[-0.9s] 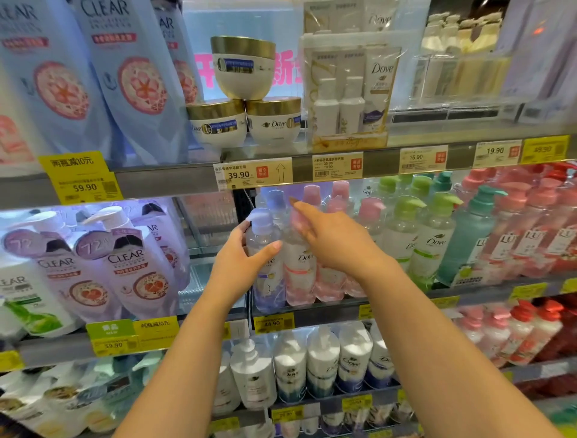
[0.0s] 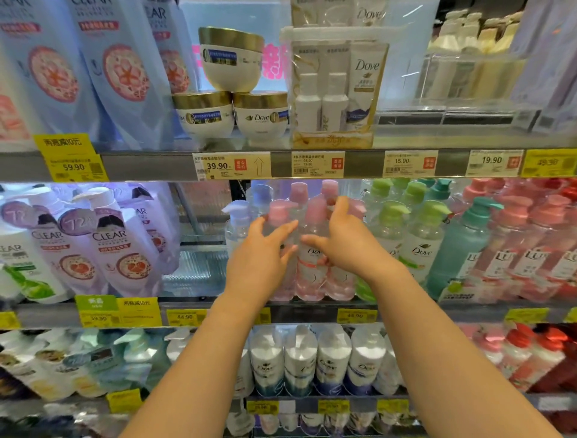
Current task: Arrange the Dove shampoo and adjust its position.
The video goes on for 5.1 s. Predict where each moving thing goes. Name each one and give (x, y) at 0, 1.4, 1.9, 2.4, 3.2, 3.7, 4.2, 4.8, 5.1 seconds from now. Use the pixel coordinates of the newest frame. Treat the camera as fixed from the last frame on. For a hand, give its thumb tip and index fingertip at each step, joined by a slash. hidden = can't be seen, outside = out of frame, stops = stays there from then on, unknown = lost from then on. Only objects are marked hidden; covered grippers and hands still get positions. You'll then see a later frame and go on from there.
left hand: (292, 243)/(293, 217) (336, 249)/(347, 234) (351, 228)/(347, 224) (356, 216)/(343, 220) (390, 236)/(383, 230) (379, 239)/(381, 238) (401, 234)/(381, 234) (403, 232)/(381, 239) (410, 234)/(383, 239)
right hand: (303, 235)/(326, 208) (350, 237)/(368, 196) (353, 235)/(356, 195) (351, 239)/(354, 193) (391, 232)/(398, 193) (379, 232)/(402, 218) (433, 229)/(445, 198) (423, 230)/(429, 196) (446, 231)/(445, 197)

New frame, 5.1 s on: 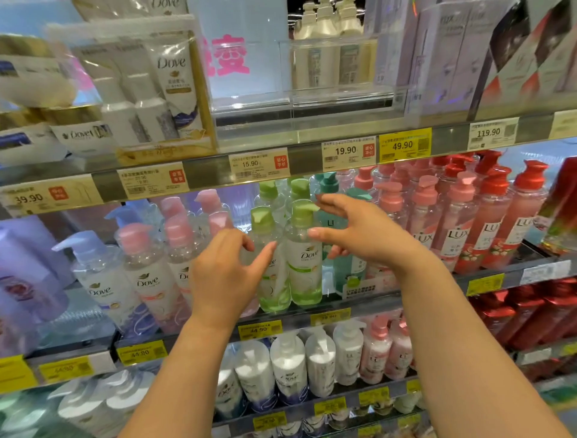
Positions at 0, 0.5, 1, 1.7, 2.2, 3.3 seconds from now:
left hand: (273, 242)/(248, 250) (317, 240)/(296, 235) (321, 235)/(297, 241) (348, 239)/(332, 232) (355, 237)/(340, 238) (396, 218)/(375, 229)
right hand: (308, 233)/(315, 194) (353, 231)/(361, 197) (336, 231)/(351, 205) (395, 213)/(404, 190) (381, 231)/(397, 197) (495, 183)/(494, 180)

